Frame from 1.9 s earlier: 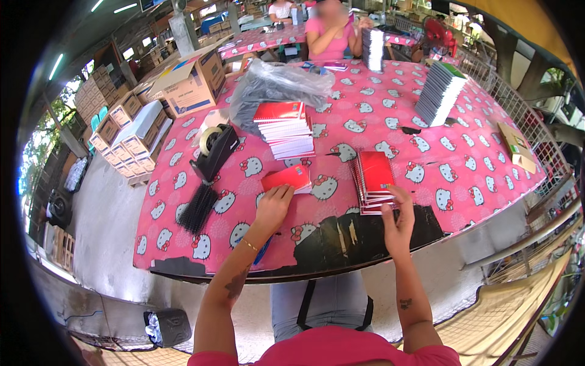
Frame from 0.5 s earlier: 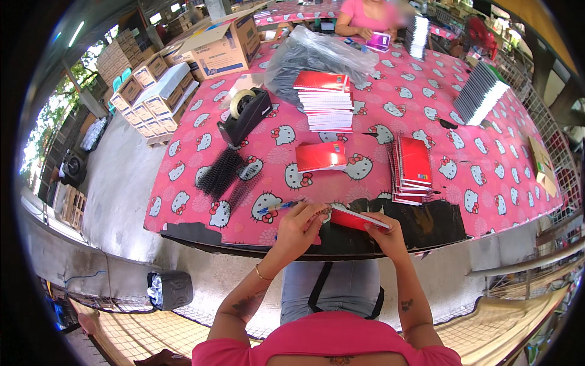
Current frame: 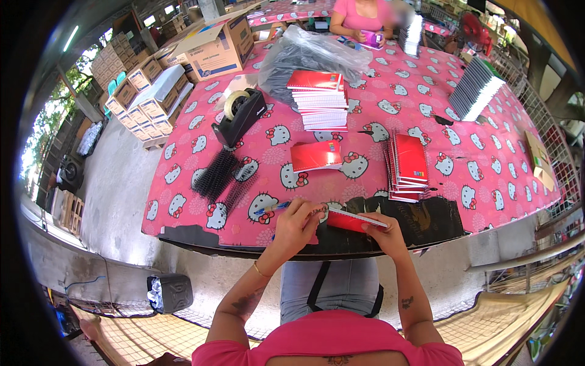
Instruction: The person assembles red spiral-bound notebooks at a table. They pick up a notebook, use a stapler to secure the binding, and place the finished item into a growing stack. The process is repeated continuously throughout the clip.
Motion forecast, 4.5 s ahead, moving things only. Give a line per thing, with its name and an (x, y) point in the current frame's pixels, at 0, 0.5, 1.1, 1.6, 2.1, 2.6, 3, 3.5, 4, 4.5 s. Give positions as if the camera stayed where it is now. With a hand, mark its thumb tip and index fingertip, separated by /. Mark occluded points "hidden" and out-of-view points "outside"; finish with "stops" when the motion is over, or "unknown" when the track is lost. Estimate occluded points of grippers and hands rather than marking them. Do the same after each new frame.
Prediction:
red notebook: (354, 221) (353, 223) (353, 222) (356, 222) (355, 224) (354, 227) (351, 225) (349, 222) (346, 232) (358, 225)
black spiral coil: (315, 213) (319, 214) (315, 211) (317, 211) (320, 211) (326, 209) (331, 208) (337, 206) (340, 221) (349, 212)
left hand: (320, 215)/(320, 207) (330, 221)/(330, 208) (326, 207)/(327, 208) (343, 214)/(341, 187) (331, 220)/(333, 210) (349, 226)/(331, 187) (352, 240)/(332, 198) (363, 254)/(351, 213) (365, 256)/(356, 217) (356, 234)/(353, 211)
right hand: (364, 226)/(359, 216) (363, 227)/(358, 218) (363, 226)/(358, 216) (363, 226)/(360, 216) (366, 229)/(360, 218) (358, 229)/(355, 218) (355, 225)/(354, 209) (354, 230)/(358, 209) stops

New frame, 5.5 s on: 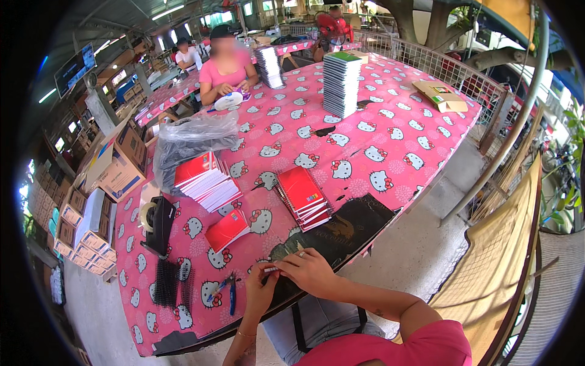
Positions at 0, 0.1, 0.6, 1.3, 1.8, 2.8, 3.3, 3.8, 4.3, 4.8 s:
red notebook: (279, 272) (287, 269) (286, 267) (287, 264) (287, 262) (289, 257) (289, 255) (292, 254) (283, 261) (303, 192)
blue-handled pliers: (230, 291) (228, 290) (217, 286) (274, 282) (274, 281) (266, 281) (266, 284) (270, 277) (254, 278) (238, 282)
black spiral coil: (274, 268) (275, 267) (280, 260) hidden hidden hidden hidden hidden (279, 253) (321, 180)
left hand: (278, 274)/(274, 262) (259, 279)/(250, 267) (229, 287)/(221, 279) (267, 279)/(276, 272) (268, 278)/(276, 271) (254, 280)/(262, 273) (258, 278)/(270, 274) (261, 274)/(274, 270) (258, 283)/(255, 273) (222, 241)/(217, 232)
right hand: (288, 272)/(278, 262) (288, 270)/(280, 259) (284, 265)/(280, 256) (280, 267)/(275, 255) (279, 265)/(272, 256) (276, 259)/(272, 252) (277, 255)/(273, 248) (277, 254)/(275, 248) (277, 259)/(276, 250) (314, 196)/(319, 188)

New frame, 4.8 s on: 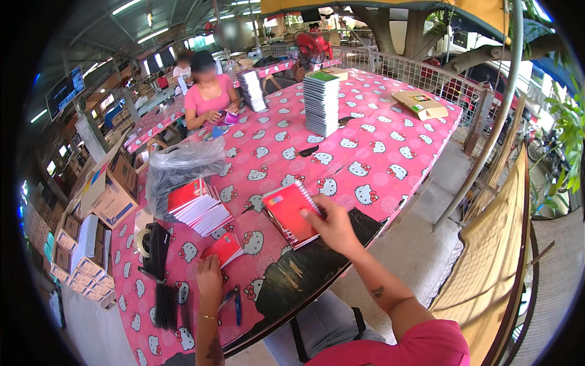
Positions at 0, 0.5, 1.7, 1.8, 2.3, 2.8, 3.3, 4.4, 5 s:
red notebook: (292, 211) (297, 226) (291, 202) stops
red notebook: (222, 249) (224, 249) (281, 277) (282, 274) (279, 281) stops
black spiral coil: (308, 199) (309, 210) (277, 208) stops
black spiral coil: hidden hidden hidden hidden (181, 301) (252, 288) stops
left hand: (219, 262)/(213, 255) (229, 265)/(224, 257) (272, 283)/(270, 271) (273, 285)/(269, 272) (182, 296)/(178, 292) (249, 293)/(251, 291) (258, 295)/(255, 288) (252, 288)/(251, 285) (263, 291)/(255, 280)
right hand: (302, 214)/(307, 207) (303, 222)/(303, 213) (287, 279)/(282, 265) (284, 276)/(280, 264) (288, 280)/(281, 273) (289, 282)/(281, 275) (294, 280)/(288, 274) (290, 281)/(282, 274) (290, 283)/(283, 277)

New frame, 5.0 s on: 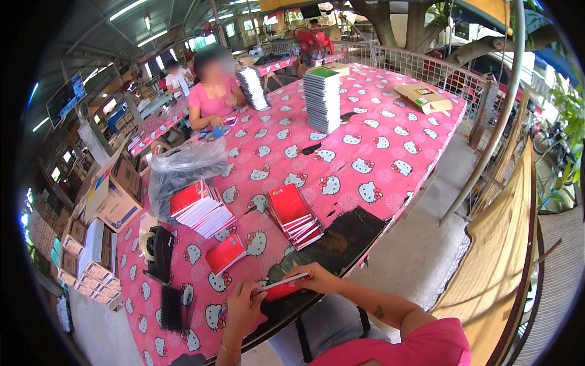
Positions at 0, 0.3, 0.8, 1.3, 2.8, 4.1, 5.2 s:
red notebook: (283, 287) (281, 289) (286, 294) (283, 293) (284, 294) (267, 288) (264, 249)
blue-handled pliers: (236, 305) (236, 305) (236, 305) (236, 305) (236, 305) (263, 305) hidden
black spiral coil: (251, 293) (254, 288) (258, 294) (268, 285) (272, 293) (267, 279) hidden
left hand: (265, 294)/(256, 283) (270, 295)/(256, 283) (263, 297)/(261, 292) (283, 297)/(252, 276) (320, 302)/(294, 282) (256, 304)/(267, 296) (255, 254)/(247, 231)
right hand: (291, 285)/(284, 279) (289, 285)/(282, 277) (292, 291)/(284, 284) (285, 289)/(280, 283) (295, 290)/(284, 281) (269, 284)/(264, 278) (274, 238)/(261, 230)

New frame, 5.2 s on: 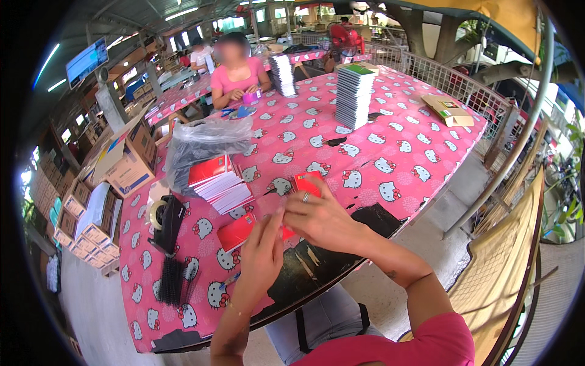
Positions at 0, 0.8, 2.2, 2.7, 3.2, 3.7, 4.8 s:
red notebook: (291, 229) (315, 192) stops
red notebook: (237, 232) (238, 230) (295, 267) (298, 268) (301, 267) (297, 269) (296, 269)
black spiral coil: hidden hidden (186, 279) (267, 281) outside hidden (260, 281)
left hand: (278, 234)/(275, 209) (246, 245)/(246, 234) (194, 279)/(188, 273) (280, 278)/(267, 264) unknown
right hand: (300, 220)/(289, 210) (317, 219)/(319, 200) (305, 267)/(298, 260) (307, 268)/(302, 263) (308, 267)/(304, 261) (304, 270)/(299, 263) (305, 270)/(299, 264)

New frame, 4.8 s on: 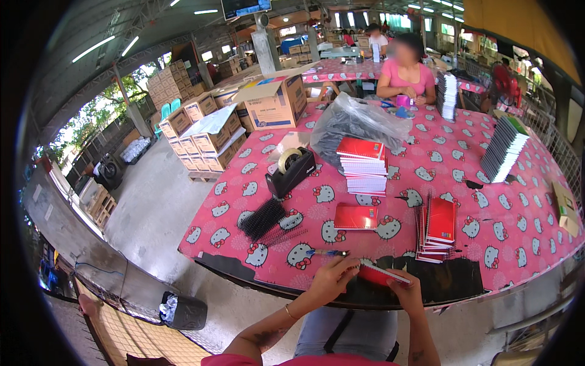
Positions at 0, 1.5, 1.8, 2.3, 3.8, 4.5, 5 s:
left hand: (355, 271)/(357, 262) (356, 266)/(356, 261) (361, 268)/(361, 261) (368, 279)/(368, 253) (371, 281)/(374, 263) (378, 289)/(381, 261) (386, 292)/(388, 257)

